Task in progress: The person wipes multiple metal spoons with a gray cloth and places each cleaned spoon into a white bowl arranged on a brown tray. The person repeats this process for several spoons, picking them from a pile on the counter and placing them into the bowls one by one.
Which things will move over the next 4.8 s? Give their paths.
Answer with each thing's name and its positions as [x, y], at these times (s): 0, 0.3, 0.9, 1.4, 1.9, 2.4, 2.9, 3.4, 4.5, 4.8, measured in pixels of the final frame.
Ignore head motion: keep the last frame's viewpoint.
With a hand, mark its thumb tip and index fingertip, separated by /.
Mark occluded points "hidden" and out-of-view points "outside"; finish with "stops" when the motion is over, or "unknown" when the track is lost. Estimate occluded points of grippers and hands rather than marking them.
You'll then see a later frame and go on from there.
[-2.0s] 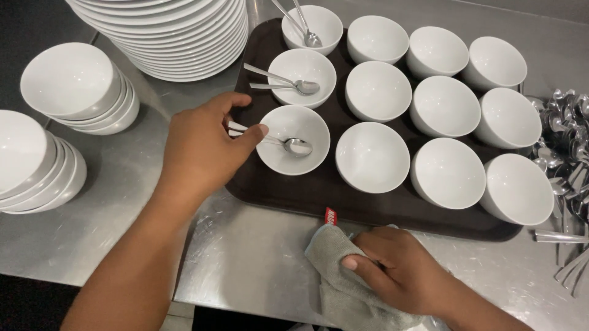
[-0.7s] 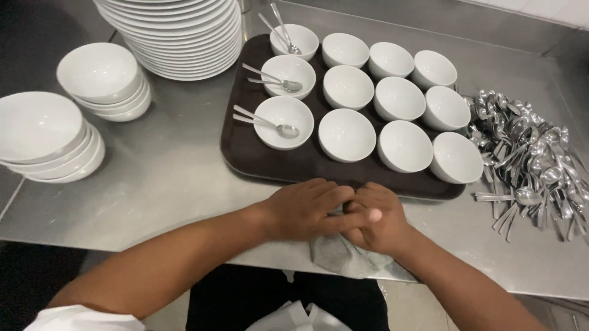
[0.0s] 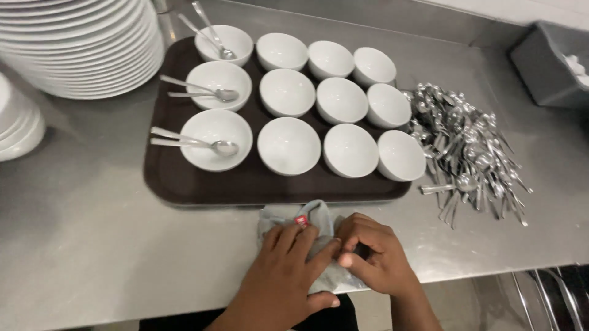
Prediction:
gray cloth with red tag: [299, 230] [316, 241] [327, 270] [398, 267] [406, 258] [406, 256] [402, 255] [401, 255] [392, 213] [379, 231]
small metal spoon: hidden hidden hidden hidden hidden hidden hidden hidden [466, 195] [427, 216]
left hand: [335, 301]/[335, 242] [327, 280]/[326, 260] [331, 320]/[322, 285] [397, 279]/[402, 257] [406, 277]/[403, 247] [405, 274]/[406, 249] [396, 267]/[401, 246] [394, 273]/[400, 246] [393, 221]/[411, 224] [433, 254]/[401, 218]
right hand: [339, 257]/[349, 257] [471, 196]/[454, 208] [429, 188]/[440, 176] [420, 187]/[429, 181] [424, 194]/[428, 181] [448, 182]/[455, 180] [485, 195]/[486, 190] [456, 178]/[477, 174] [490, 177]/[497, 179] [452, 194]/[450, 198]

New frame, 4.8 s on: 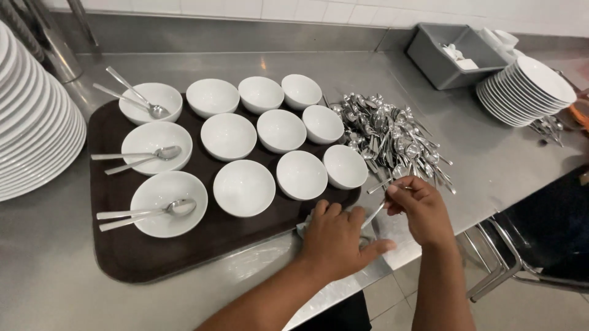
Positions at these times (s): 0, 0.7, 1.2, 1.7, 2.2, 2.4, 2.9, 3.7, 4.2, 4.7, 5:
gray cloth with red tag: [342, 239] [353, 240] [362, 240] [362, 240] [335, 259] [324, 260] [312, 261] [295, 205] [291, 201] [299, 210] [308, 190]
small metal spoon: [378, 211] [379, 209] [368, 185] [350, 167] [252, 213] [279, 244] [263, 241] [250, 188] [244, 181] [216, 193] [222, 204]
left hand: [389, 246]/[357, 220] [360, 218]/[360, 218] [359, 203]/[356, 208] [352, 191]/[352, 166] [246, 233]/[252, 230] [265, 258]/[251, 258] [253, 240]/[242, 243] [243, 190]/[237, 185] [244, 187]/[229, 184] [217, 191]/[201, 197] [222, 198]/[208, 205]
right hand: [391, 187]/[391, 191] [424, 170]/[422, 179] [401, 165]/[411, 181] [366, 200]/[355, 197] [332, 216]/[332, 223] [324, 233]/[324, 226] [315, 226]/[307, 215] [295, 177]/[288, 170] [289, 176]/[288, 172] [263, 194]/[259, 186] [270, 195]/[263, 185]

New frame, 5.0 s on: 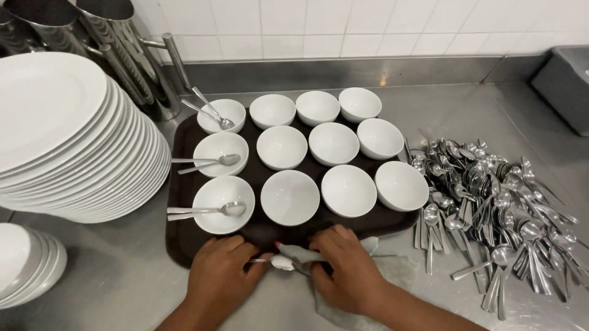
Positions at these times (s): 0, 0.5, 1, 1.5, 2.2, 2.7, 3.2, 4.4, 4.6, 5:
gray cloth with red tag: [359, 285] [323, 276] [311, 309] [301, 290] [297, 283] [305, 294] [306, 285] [317, 284] [307, 292] [303, 294]
small metal spoon: [269, 261] [270, 252] [275, 238] [278, 263] [275, 260] [284, 261] [279, 260] [297, 265] [289, 271] [286, 273]
left hand: [269, 256]/[255, 259] [266, 264]/[271, 252] [276, 249]/[286, 270] [283, 271]/[275, 294] [275, 266]/[266, 286] [276, 269]/[272, 286] [278, 266]/[265, 288] [307, 324]/[274, 303] [305, 310]/[273, 296] [291, 283]/[267, 296]
right hand: [319, 265]/[312, 252] [311, 262]/[304, 248] [321, 235]/[315, 230] [303, 256]/[317, 236] [307, 248]/[304, 246] [305, 250]/[297, 245] [318, 233]/[314, 235] [281, 306]/[306, 238] [307, 241]/[310, 240] [309, 237]/[311, 246]

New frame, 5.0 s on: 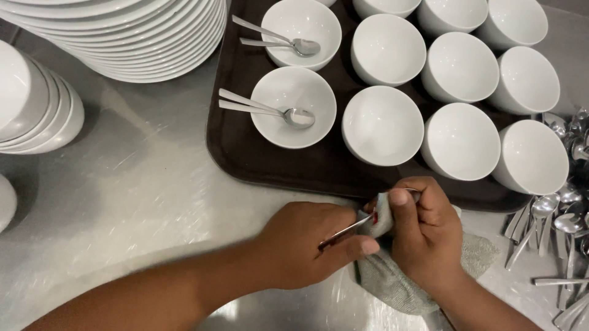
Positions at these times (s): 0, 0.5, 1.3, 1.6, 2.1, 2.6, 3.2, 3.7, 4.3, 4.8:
gray cloth with red tag: [400, 271] [393, 265] [390, 264] [393, 266] [390, 264] [391, 264] [425, 267] [390, 266] [383, 257] [385, 262]
small metal spoon: [357, 223] [358, 211] [366, 217] [366, 206] [366, 216] [366, 213] [376, 218] [353, 228] [357, 211] [362, 211]
left hand: [372, 244]/[327, 243] [360, 219]/[319, 239] [358, 224]/[328, 246] [354, 218]/[340, 244] [356, 223]/[328, 247] [352, 218]/[336, 244] [377, 300]/[373, 204] [366, 233]/[328, 247] [358, 218]/[325, 242] [360, 220]/[330, 243]
right hand: [399, 189]/[393, 199] [383, 199]/[381, 185] [402, 190]/[392, 203] [381, 203]/[380, 189] [398, 191]/[390, 210] [395, 192]/[386, 197] [330, 264]/[395, 195] [400, 189]/[403, 215] [392, 193]/[381, 197] [390, 196]/[383, 199]

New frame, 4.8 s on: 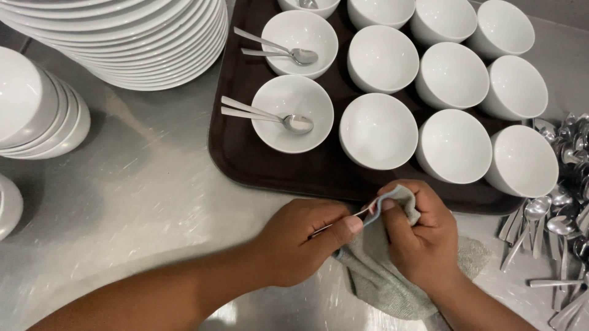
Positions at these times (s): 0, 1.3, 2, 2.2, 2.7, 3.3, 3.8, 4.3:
gray cloth with red tag: [382, 262] [395, 257] [397, 267] [393, 258] [385, 260] [383, 260] [386, 260] [390, 271]
small metal spoon: [359, 212] [375, 204] [379, 202] [364, 213] [354, 224] [352, 222] [353, 229] [390, 201]
left hand: [357, 221]/[328, 243] [360, 221]/[367, 201] [352, 216]/[365, 208] [356, 223]/[375, 216] [349, 233]/[376, 230] [349, 232]/[369, 227] [348, 247]/[389, 211] [354, 248]/[382, 188]
right hand: [386, 198]/[379, 201] [413, 190]/[386, 197] [359, 216]/[387, 185] [401, 198]/[389, 204] [408, 192]/[386, 204] [378, 206]/[391, 202] [400, 192]/[404, 189] [354, 225]/[397, 167]

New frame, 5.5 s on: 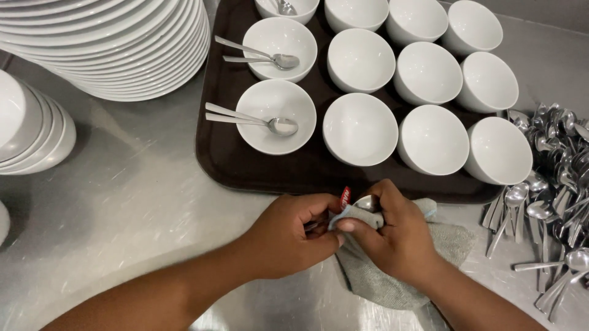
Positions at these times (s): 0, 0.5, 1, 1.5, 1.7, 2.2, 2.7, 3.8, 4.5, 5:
small metal spoon: [352, 210] [381, 203] [344, 210] [346, 221] [360, 210] [344, 209] [329, 208] [337, 209] stops
left hand: [336, 238]/[342, 232] [344, 236]/[353, 241] [343, 221]/[337, 222] [350, 231]/[345, 222] [346, 220]/[356, 211] [343, 216]/[339, 221] [341, 212]/[339, 219] [339, 214]/[338, 221] [339, 213]/[343, 216] [337, 214]/[342, 213]
right hand: [341, 223]/[367, 208] [351, 218]/[395, 177] [359, 205]/[372, 198] [371, 204]/[372, 205] [389, 187]/[379, 216] [365, 196]/[368, 195] [356, 203]/[361, 198] [362, 195]/[362, 203] [353, 210]/[359, 197] [353, 209]/[357, 196]

